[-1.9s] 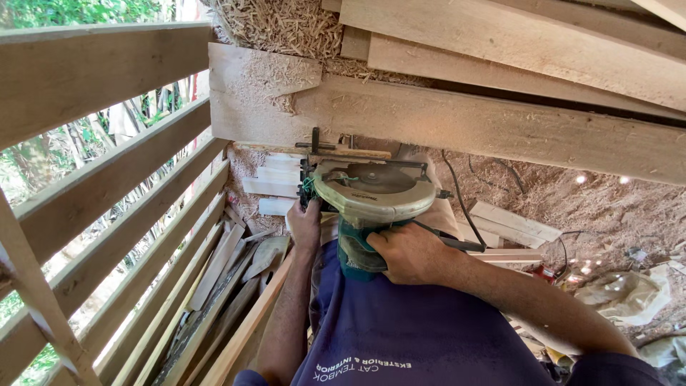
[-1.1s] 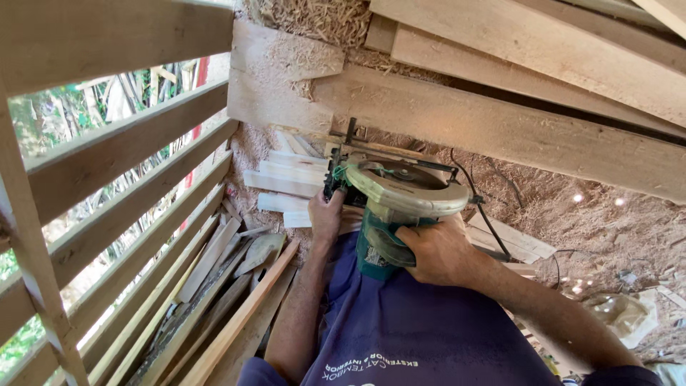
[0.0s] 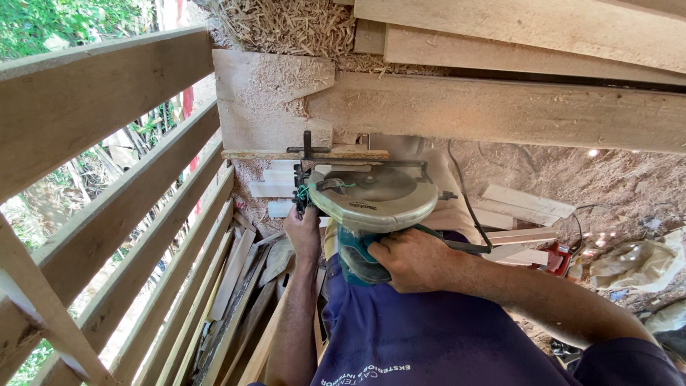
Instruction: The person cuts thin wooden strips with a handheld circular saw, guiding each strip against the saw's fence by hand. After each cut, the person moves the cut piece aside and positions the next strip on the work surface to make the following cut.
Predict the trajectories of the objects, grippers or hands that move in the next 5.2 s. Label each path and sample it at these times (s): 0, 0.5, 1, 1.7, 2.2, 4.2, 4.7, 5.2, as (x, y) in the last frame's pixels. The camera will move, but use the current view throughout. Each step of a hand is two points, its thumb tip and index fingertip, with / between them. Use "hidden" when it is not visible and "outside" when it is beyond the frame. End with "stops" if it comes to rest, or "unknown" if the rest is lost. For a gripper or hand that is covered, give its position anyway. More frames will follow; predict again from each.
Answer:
teal handheld circular saw with fence: (367, 202) (331, 199) (408, 223) (570, 269) (552, 249) (501, 201) (506, 201) (508, 196)
short pale wooden plank: (345, 151) (345, 151) (337, 156) (324, 164) (345, 157) (342, 151) stops
left hand: (312, 203)/(316, 211) (281, 196)/(284, 202) (310, 216)/(320, 221) (346, 167)/(336, 159) (344, 170)/(358, 150) unknown
right hand: (389, 271)/(383, 254) (351, 263)/(342, 250) (432, 290)/(416, 269) (550, 321)/(557, 301) (532, 306)/(541, 289) (503, 263)/(505, 238) (505, 262)/(507, 237) (509, 256)/(510, 232)

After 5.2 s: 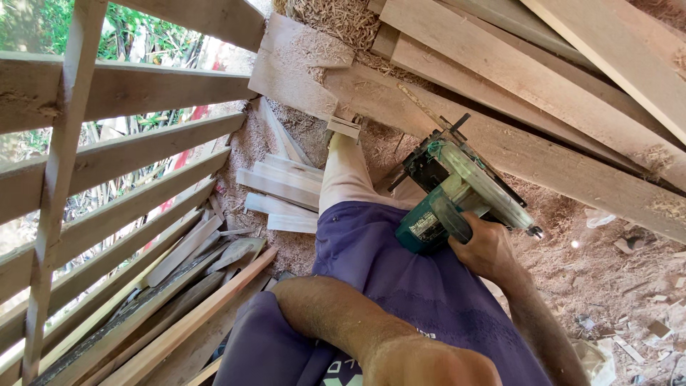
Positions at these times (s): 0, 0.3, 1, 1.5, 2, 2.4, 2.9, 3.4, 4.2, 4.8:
teal handheld circular saw with fence: (459, 188) (460, 187) (396, 187) (390, 188) (374, 185) (361, 184) (349, 182) (336, 178) (307, 166) (555, 270)
left hand: outside (346, 173)/(359, 165) (352, 173)/(343, 178) (341, 176)/(340, 187) (324, 178)/(326, 186) (310, 179)/(310, 187) (300, 177)/(301, 185) (291, 168)/(290, 180) (261, 158)/(261, 161) (357, 126)/(345, 126)
right hand: (452, 237)/(457, 219) (452, 235)/(455, 221) (393, 232)/(395, 215) (395, 237)/(393, 216) (377, 234)/(377, 217) (369, 232)/(365, 218) (357, 228)/(352, 215) (341, 222)/(337, 211) (329, 222)/(323, 202) (531, 301)/(538, 290)

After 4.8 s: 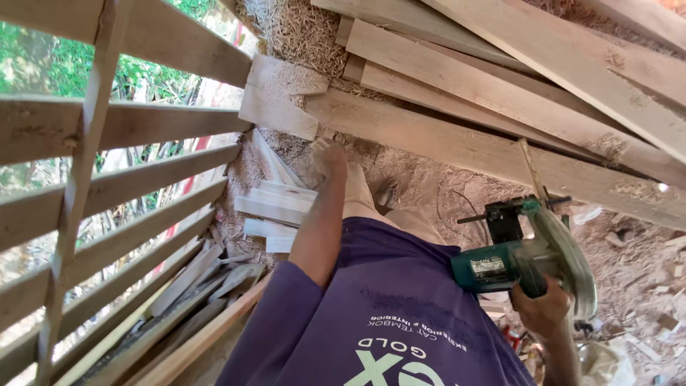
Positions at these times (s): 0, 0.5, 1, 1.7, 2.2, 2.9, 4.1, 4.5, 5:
teal handheld circular saw with fence: (531, 257) (536, 229) (513, 207) (524, 234) (514, 249) (514, 258) (510, 282) (488, 251) (384, 188)
short pale wooden plank: (324, 150) (300, 188) (281, 223) (329, 254) (321, 238) (322, 221) (320, 152) (321, 154) (323, 163)
left hand: (338, 143)/(327, 144) (288, 240)/(281, 226) (245, 265)/(235, 250) (324, 230)/(333, 240) (329, 255)/(335, 260) (326, 241)/(326, 234) (326, 135)/(330, 141) (306, 133)/(323, 138) (340, 185)/(334, 182)
right hand: (513, 289)/(518, 278) (534, 259)/(543, 256) (514, 241)/(520, 228) (514, 262)/(524, 250) (505, 270)/(514, 266) (503, 277)/(510, 274) (497, 303)/(503, 301) (477, 285)/(487, 275) (388, 225)/(388, 209)

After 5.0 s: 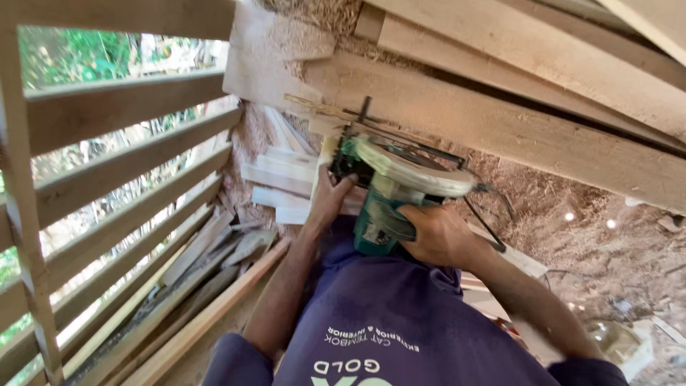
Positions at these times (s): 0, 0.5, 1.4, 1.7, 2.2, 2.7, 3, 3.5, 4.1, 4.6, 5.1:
teal handheld circular saw with fence: (399, 184) (389, 183) (353, 182) (345, 181) (328, 178) (293, 168) (344, 180) (519, 243) (533, 279) (541, 267) (450, 183)
short pale wooden plank: (326, 145) (326, 145) (326, 145) (326, 145) (326, 145) (326, 145) (325, 138) (325, 127) (342, 138) (325, 131) (331, 137)
left hand: (347, 175)/(340, 168) (336, 175)/(334, 183) (302, 180)/(305, 188) (294, 179)/(296, 186) (279, 172)/(282, 183) (251, 160)/(251, 167) (286, 175)/(287, 181) (320, 117)/(327, 130) (325, 149)/(330, 136) (316, 126)/(305, 106) (331, 161)/(334, 165)
right hand: (400, 237)/(401, 217) (394, 241)/(388, 215) (358, 241)/(354, 221) (352, 241)/(346, 224) (331, 235)/(327, 221) (301, 225)/(296, 209) (355, 248)/(347, 225) (493, 285)/(506, 271) (512, 312)/(520, 302) (518, 302)/(529, 291) (448, 243)/(453, 223)

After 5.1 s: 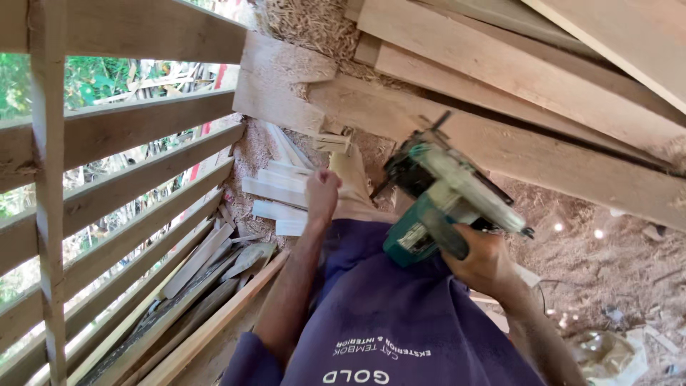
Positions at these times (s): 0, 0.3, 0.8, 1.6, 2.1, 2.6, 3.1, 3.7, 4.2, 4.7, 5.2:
teal handheld circular saw with fence: (445, 195) (399, 190) (388, 194) (366, 198) (350, 196) (336, 194) (310, 186) (347, 185) (557, 204) (503, 132) (505, 134)
short pale wooden plank: (334, 150) (334, 150) (334, 150) (334, 150) (334, 150) (334, 150) (334, 150) (341, 137) (345, 129) (366, 144) (379, 142)
left hand: (334, 174)/(336, 179) (348, 186)/(348, 182) (337, 186)/(338, 191) (316, 193)/(318, 201) (302, 195)/(304, 202) (292, 189)/(294, 196) (270, 176)/(273, 182) (268, 171)/(280, 174) (339, 116)/(339, 138) (387, 170)/(382, 176) (399, 185)/(394, 189)
right hand: (444, 250)/(448, 231) (398, 245)/(400, 224) (390, 248)/(387, 222) (372, 249)/(369, 235) (359, 248)/(354, 233) (341, 246)/(338, 234) (312, 236)/(309, 223) (355, 246)/(351, 224) (547, 232)/(561, 223) (529, 165)/(528, 144) (533, 163)/(526, 146)

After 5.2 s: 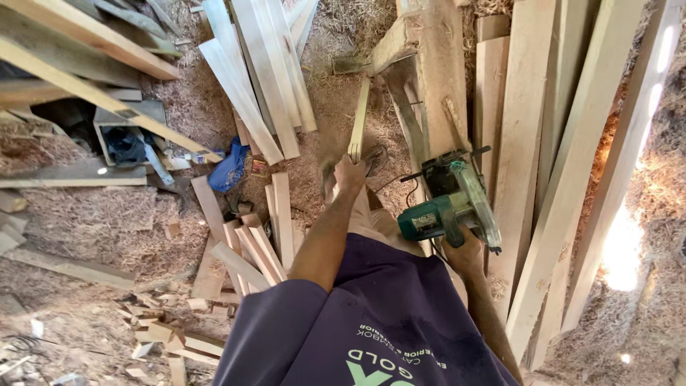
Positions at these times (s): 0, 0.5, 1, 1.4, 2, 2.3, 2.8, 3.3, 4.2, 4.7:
teal handheld circular saw with fence: (453, 204) (456, 197) (453, 192) (451, 195) (446, 190) (441, 194) (429, 192) (442, 214) (447, 222) (502, 215)
short pale wooden plank: (359, 120) (336, 157) (299, 157) (259, 120) (252, 66) (252, 66) (252, 66) (252, 66) (252, 66) hidden
left hand: (364, 154)/(354, 153) (297, 197)/(306, 196) (268, 237)/(277, 233) (246, 229)/(260, 229) (306, 263)/(309, 261) outside outside outside (319, 339)/(327, 338) (300, 298)/(299, 297)
right hand: (446, 235)/(452, 223) (449, 214)/(456, 204) (446, 207)/(449, 204) (443, 207)/(446, 203) (440, 201)/(443, 201) (435, 197)/(438, 196) (426, 193)/(432, 192) (429, 209)/(436, 212) (437, 220)/(447, 220) (482, 197)/(489, 200)

